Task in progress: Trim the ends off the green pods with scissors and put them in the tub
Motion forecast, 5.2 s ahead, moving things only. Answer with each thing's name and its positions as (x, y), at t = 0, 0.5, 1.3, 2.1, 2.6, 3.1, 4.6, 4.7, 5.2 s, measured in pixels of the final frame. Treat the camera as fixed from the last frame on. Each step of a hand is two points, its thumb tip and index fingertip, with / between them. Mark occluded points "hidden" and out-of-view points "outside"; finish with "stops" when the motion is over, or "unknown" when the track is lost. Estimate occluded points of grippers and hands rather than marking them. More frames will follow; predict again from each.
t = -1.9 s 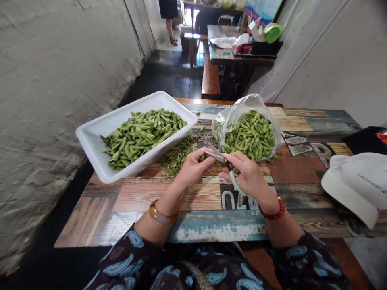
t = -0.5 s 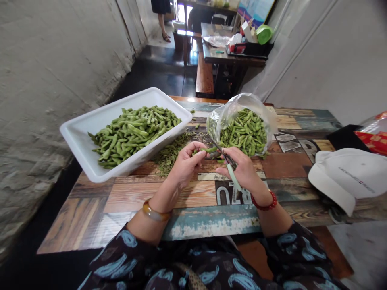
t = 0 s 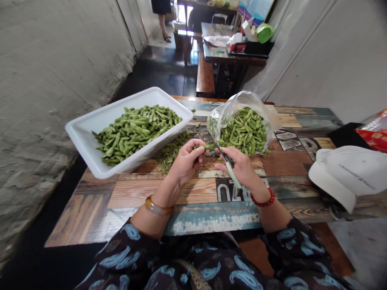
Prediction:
scissors with pale green handles: (224, 156) (253, 141) (244, 147) (226, 156) (224, 155) (230, 153) (225, 154) (235, 149) (242, 146)
handful of green pods: (206, 148) (196, 156) (211, 152) (206, 153) (204, 153) (203, 153) (202, 156) (200, 157) (218, 169)
left hand: (207, 149)/(204, 147) (204, 146)/(200, 147) (224, 151)/(218, 153) (221, 151)/(216, 151) (219, 151)/(215, 152) (215, 147)/(210, 148) (209, 146)/(206, 145) (207, 145)/(205, 145) (225, 169)/(227, 169)
right hand: (214, 166)/(215, 151) (241, 145)/(243, 133) (233, 150)/(234, 138) (218, 168)/(218, 149) (217, 168)/(218, 150) (220, 160)/(221, 147) (217, 163)/(217, 152) (225, 155)/(225, 145) (230, 152)/(230, 141)

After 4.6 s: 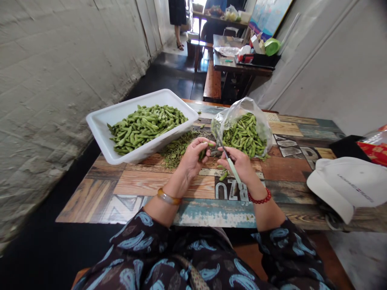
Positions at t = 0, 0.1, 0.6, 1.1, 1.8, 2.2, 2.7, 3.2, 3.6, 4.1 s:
scissors with pale green handles: (226, 153) (235, 149) (241, 146) (234, 151) (225, 151) (225, 152) (224, 151) (225, 153) (229, 151) (222, 152)
handful of green pods: (204, 152) (202, 153) (217, 167) (216, 147) (204, 148) (204, 147) (205, 148) (204, 148) (205, 146) (201, 153)
left hand: (211, 144)/(208, 143) (209, 143)/(207, 143) (225, 168)/(226, 167) (221, 151)/(215, 153) (216, 145)/(216, 146) (218, 148)/(213, 146) (218, 149)/(217, 145) (217, 148)/(215, 148) (215, 145)/(211, 145) (210, 142)/(203, 144)
right hand: (217, 160)/(218, 150) (225, 154)/(226, 145) (229, 151)/(231, 141) (223, 158)/(225, 145) (221, 162)/(221, 147) (220, 162)/(220, 147) (220, 162)/(220, 147) (219, 163)/(219, 149) (219, 158)/(222, 146) (213, 165)/(217, 148)

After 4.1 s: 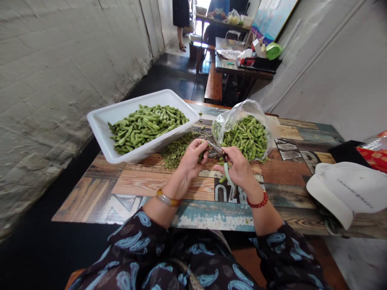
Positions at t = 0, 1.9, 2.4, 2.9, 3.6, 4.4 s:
scissors with pale green handles: (223, 154) (235, 152) (235, 151) (237, 151) (246, 150) (240, 151)
left hand: (211, 143)/(204, 145) (160, 132)/(162, 121) (156, 116)/(152, 108) unknown
right hand: (214, 166)/(218, 150) (227, 155)/(229, 145) (227, 154)/(229, 144) (228, 153)/(231, 143) (236, 149)/(238, 138) (231, 152)/(232, 142)

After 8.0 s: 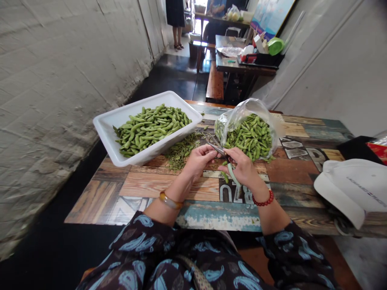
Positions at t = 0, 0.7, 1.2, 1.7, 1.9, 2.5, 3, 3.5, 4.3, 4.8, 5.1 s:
handful of green pods: (213, 151) (211, 151) (208, 157) (211, 154) (211, 152) (210, 149) (214, 156) (208, 151) (207, 153) (202, 148) (203, 150)
left hand: (221, 153)/(219, 151) (222, 153)/(220, 152) (211, 144)/(209, 148) (208, 143)/(210, 145) (212, 144)/(212, 146) (210, 149)/(208, 146) (226, 157)/(224, 155) (220, 151)/(217, 152) (219, 153)/(218, 155) (212, 146)/(207, 145) (216, 150)/(210, 149)
right hand: (220, 167)/(220, 151) (220, 168)/(219, 151) (222, 159)/(225, 150) (215, 160)/(220, 152) (215, 162)/(220, 150) (219, 160)/(221, 149) (218, 162)/(222, 148) (222, 165)/(224, 151) (220, 167)/(221, 156) stops

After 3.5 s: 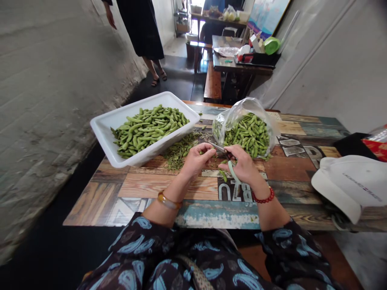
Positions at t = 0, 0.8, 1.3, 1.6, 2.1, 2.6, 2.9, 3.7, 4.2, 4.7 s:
scissors with pale green handles: (226, 153) (224, 157) (225, 153) (222, 153) (223, 154) (226, 154) (238, 150) (235, 151) (231, 153) (231, 153)
handful of green pods: (206, 151) (205, 152) (200, 147) (201, 150) (202, 150) (208, 149) (212, 154) (213, 156) (215, 151) (214, 157)
left hand: (218, 150)/(215, 152) (217, 152)/(216, 154) (210, 145)/(205, 145) (214, 149)/(208, 148) (214, 149)/(208, 148) (211, 148)/(208, 146) (219, 154)/(218, 157) (221, 158)/(218, 159) (217, 152)/(212, 150) (224, 159)/(222, 161)
right hand: (220, 164)/(222, 150) (218, 166)/(219, 155) (217, 165)/(220, 150) (217, 167)/(217, 151) (216, 167)/(218, 151) (219, 162)/(221, 150) (228, 153)/(231, 143) (226, 154)/(229, 144) (223, 158)/(223, 148) (225, 158)/(223, 151)

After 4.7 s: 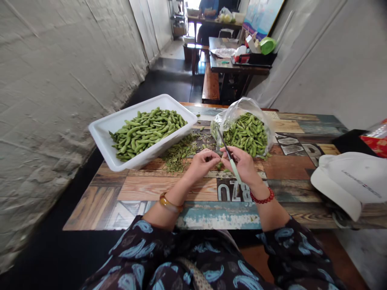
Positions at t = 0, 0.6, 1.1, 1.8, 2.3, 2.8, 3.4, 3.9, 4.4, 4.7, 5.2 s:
scissors with pale green handles: (229, 154) (225, 152) (222, 157) (226, 155) (221, 155) (221, 156) (238, 149) (230, 153) (233, 151) (225, 154) (223, 156)
handful of green pods: (212, 158) (206, 152) (204, 154) (204, 149) (202, 150) (203, 151) (206, 159) (219, 158) (207, 150) (204, 151) (205, 153)
left hand: (222, 160)/(220, 162) (217, 153)/(214, 154) (218, 154)/(218, 155) (212, 150)/(208, 153) (212, 150)/(207, 151) (213, 150)/(208, 152) (211, 153)/(210, 152) (223, 164)/(221, 166) (216, 152)/(214, 149) (216, 151)/(213, 151) (218, 153)/(217, 153)
right hand: (223, 159)/(221, 151) (219, 164)/(221, 150) (216, 169)/(216, 155) (219, 162)/(221, 152) (216, 166)/(217, 153) (216, 167)/(217, 155) (228, 152)/(231, 143) (223, 156)/(224, 147) (223, 156)/(226, 145) (218, 166)/(220, 150) (217, 169)/(217, 152)

